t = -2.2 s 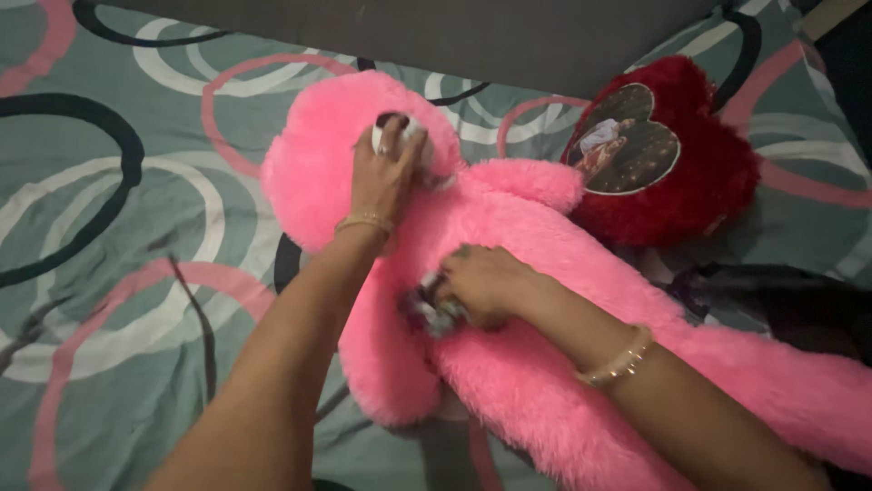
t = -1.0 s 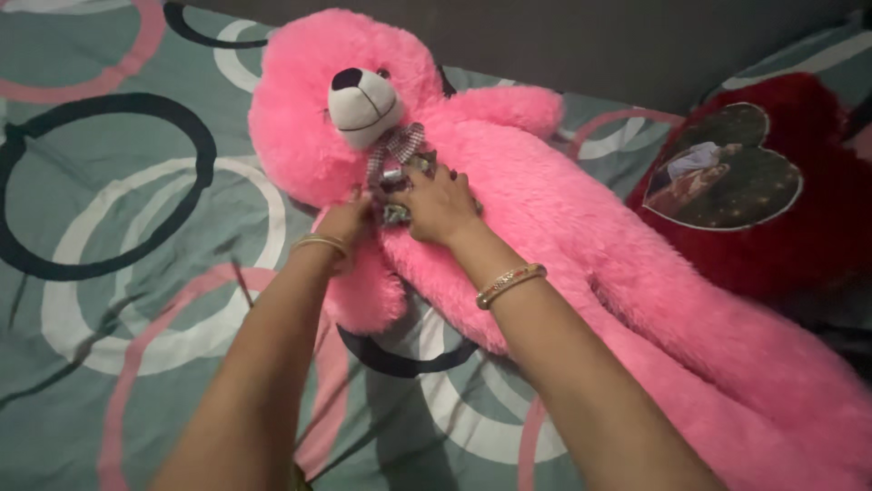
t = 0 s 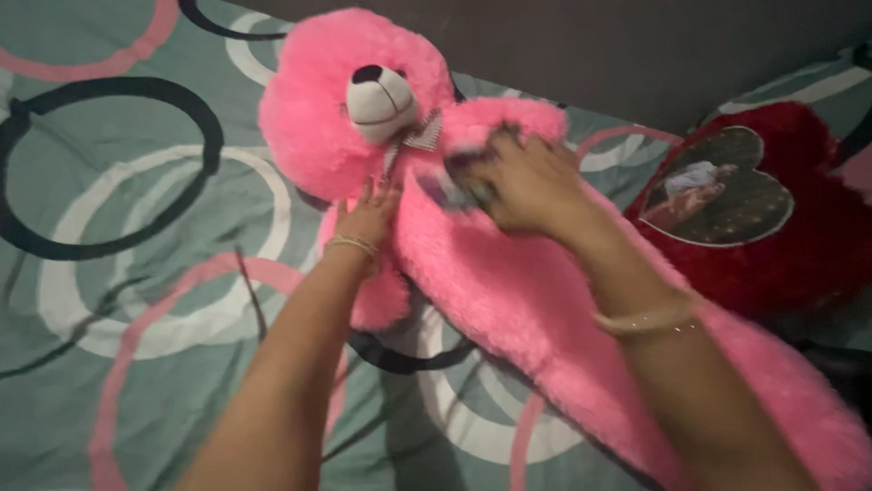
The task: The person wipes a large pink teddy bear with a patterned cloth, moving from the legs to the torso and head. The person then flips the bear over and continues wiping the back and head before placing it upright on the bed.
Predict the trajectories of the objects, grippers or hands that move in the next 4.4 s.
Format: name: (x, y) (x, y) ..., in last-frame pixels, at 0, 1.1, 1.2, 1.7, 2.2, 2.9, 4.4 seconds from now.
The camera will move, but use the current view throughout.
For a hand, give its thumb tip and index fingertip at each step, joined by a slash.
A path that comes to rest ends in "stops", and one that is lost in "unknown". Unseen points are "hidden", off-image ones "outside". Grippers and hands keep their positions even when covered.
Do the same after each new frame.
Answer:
patterned cloth: (463, 180) (610, 332) (607, 302) (479, 284) (358, 193) (452, 129) (638, 142)
left hand: (368, 255)/(397, 187) (382, 233)/(402, 175) (375, 240)/(401, 176) (373, 194)/(385, 182) (323, 230)/(334, 217) (358, 180)/(344, 144) (491, 184)/(493, 177)
right hand: (491, 197)/(467, 183) (610, 333)/(599, 335) (618, 306)/(607, 308) (503, 298)/(510, 298) (373, 213)/(347, 192) (447, 185)/(438, 156) (672, 145)/(663, 129)

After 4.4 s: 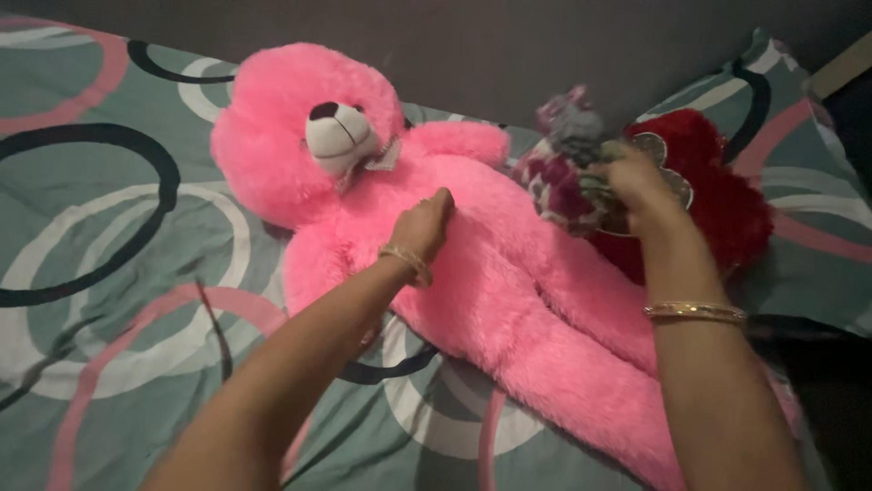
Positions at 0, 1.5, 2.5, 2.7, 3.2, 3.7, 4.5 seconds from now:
large pink teddy bear: (456, 259) (456, 323) (455, 325) (456, 329) (455, 325) (462, 333) (462, 334)
patterned cloth: (570, 166) (481, 44) (494, 19) (378, 233) (426, 128) (395, 181) (393, 208)
left hand: (443, 213)/(445, 206) (294, 200)/(307, 175) (327, 224)/(360, 212) (341, 236)/(355, 234) (328, 237)/(362, 228) (318, 251)/(341, 240) (305, 273)/(336, 250)
right hand: (599, 168)/(590, 154) (436, 101)/(458, 87) (455, 106)/(455, 45) (448, 240)/(420, 220) (431, 152)/(427, 109) (410, 183)/(388, 173) (410, 222)/(388, 214)

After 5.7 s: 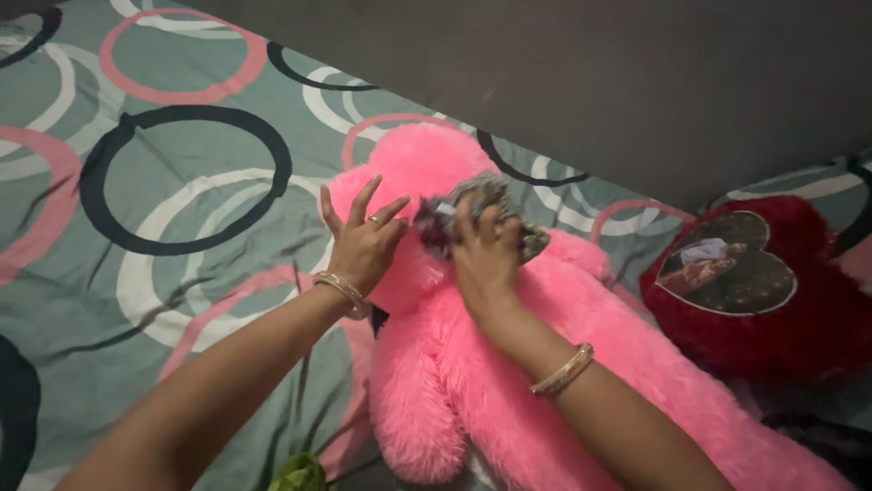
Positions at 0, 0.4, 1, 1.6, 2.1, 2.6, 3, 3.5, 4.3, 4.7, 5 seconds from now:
patterned cloth: (470, 218) (466, 268) (468, 292) (459, 288) (522, 280) (603, 302) (570, 345) (807, 131) (626, 82) (585, 227) (552, 91)
left hand: (401, 230)/(402, 229) (399, 229)/(398, 229) (392, 229)/(388, 220) (437, 222)/(442, 196) (442, 220)/(448, 191) (450, 232)/(455, 198) (459, 220)/(467, 191) (495, 228)/(495, 193) (484, 289)/(479, 250) (464, 298)/(471, 270) (461, 304)/(471, 274)
right hand: (467, 246)/(459, 220) (474, 296)/(459, 284) (519, 311)/(480, 300) (492, 314)/(458, 299) (550, 266)/(531, 247) (629, 287)/(613, 275) (616, 332)/(576, 299) (715, 202)/(758, 156) (586, 148)/(615, 105) (578, 240)/(581, 229) (553, 150)/(570, 131)

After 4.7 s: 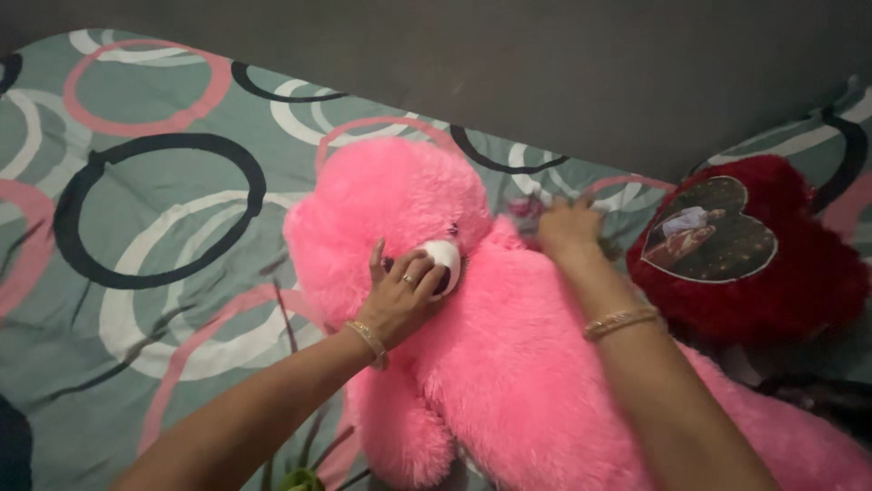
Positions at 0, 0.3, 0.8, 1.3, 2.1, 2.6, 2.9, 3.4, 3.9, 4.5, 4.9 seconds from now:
large pink teddy bear: (525, 366) (523, 366) (520, 371) (517, 360) (509, 350) (520, 357) (515, 359) (515, 358) (518, 365) (512, 342) (511, 343)
patterned cloth: (552, 215) (492, 86) (514, 66) (532, 161) (530, 182) (447, 61) (418, 348) (450, 123) (453, 161) (463, 143) (439, 257)
left hand: (438, 299)/(441, 270) (436, 306)/(441, 275) (427, 317)/(434, 291) (415, 312)/(430, 286) (328, 249)/(298, 246) (364, 227)/(363, 231) (371, 208)/(368, 199) (390, 220)/(386, 219) (379, 208)/(374, 221) (373, 192)/(381, 171) (346, 310)/(355, 304)
right hand: (547, 229)/(549, 218) (502, 143)/(515, 122) (538, 135)/(512, 82) (533, 174)/(536, 154) (543, 208)/(537, 193) (469, 144)/(452, 88) (467, 341)/(431, 339) (480, 187)/(445, 159) (464, 215)/(449, 209) (524, 198)/(480, 160) (475, 318)/(447, 259)

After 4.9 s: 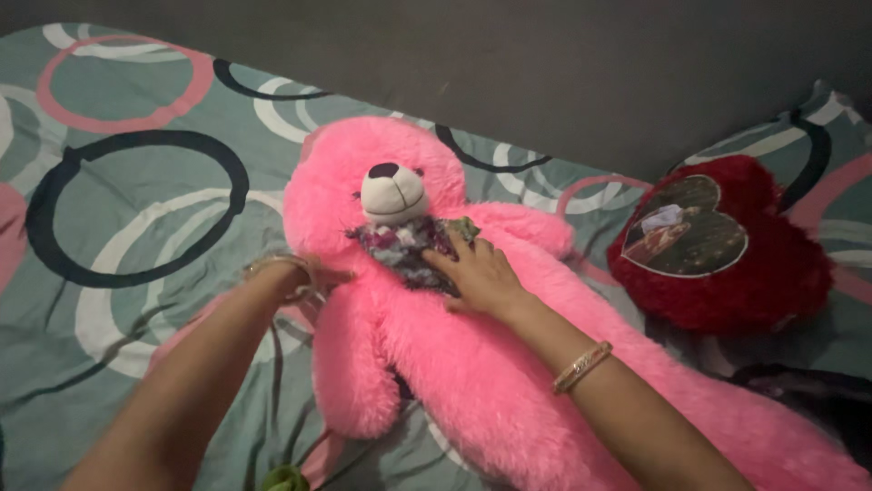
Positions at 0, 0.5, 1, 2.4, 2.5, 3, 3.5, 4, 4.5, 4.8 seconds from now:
large pink teddy bear: (488, 334) (497, 321) (491, 308) (493, 330) (493, 330) (500, 332) (498, 335) (498, 332) (492, 333) (484, 334)
patterned cloth: (416, 250) (420, 233) (406, 125) (382, 296) (436, 186) (510, 264) (488, 278) (441, 111) (622, 252) (590, 275)
left hand: (324, 306)/(333, 300) (360, 254)/(360, 247) (337, 245)/(342, 231) (339, 207)/(325, 180) (367, 203)/(353, 167) (474, 233)/(493, 182) (416, 228)/(417, 195) (395, 246)/(396, 214) (387, 242)/(393, 210) (383, 241)/(398, 204)
right hand: (451, 309)/(423, 251) (443, 260)/(427, 247) (413, 196)/(416, 150) (438, 299)/(400, 286) (479, 219)/(453, 195) (515, 274)/(506, 272) (494, 304)/(477, 293) (464, 165)/(448, 128) (609, 263)/(635, 230) (602, 290)/(605, 283)

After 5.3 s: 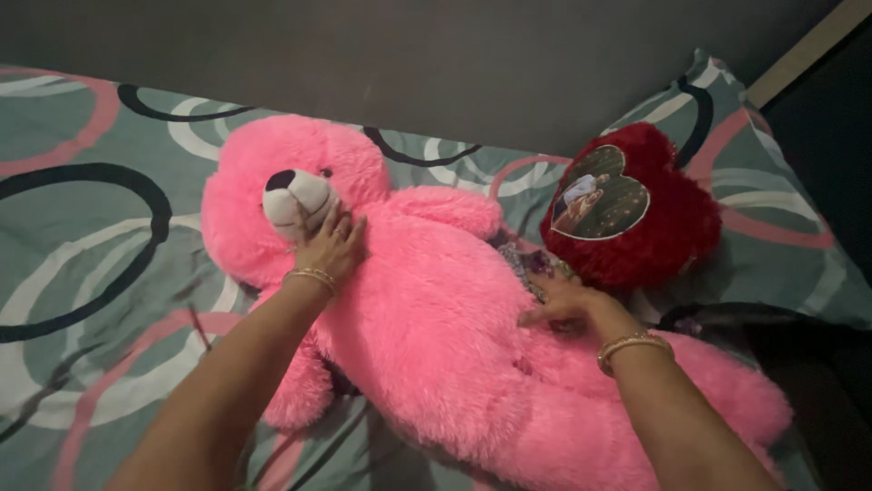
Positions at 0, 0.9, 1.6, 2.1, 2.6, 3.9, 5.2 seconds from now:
large pink teddy bear: (429, 325) (517, 194) (459, 279) (441, 266) (361, 312) (447, 250) (418, 288)
patterned cloth: (534, 270) (639, 85) (465, 285) (525, 198) (461, 290) (564, 234) (409, 226)
left hand: (369, 252)/(358, 215) (408, 110)/(413, 99) (416, 107)/(417, 66) (414, 186)/(388, 116) (294, 318)/(359, 236) (387, 131)/(396, 120) (365, 224)/(342, 189)
right hand: (523, 326)/(528, 271) (617, 135)/(632, 120) (453, 332)/(455, 330) (518, 213)/(540, 197) (466, 325)/(464, 250) (578, 252)/(584, 244) (423, 284)/(406, 231)

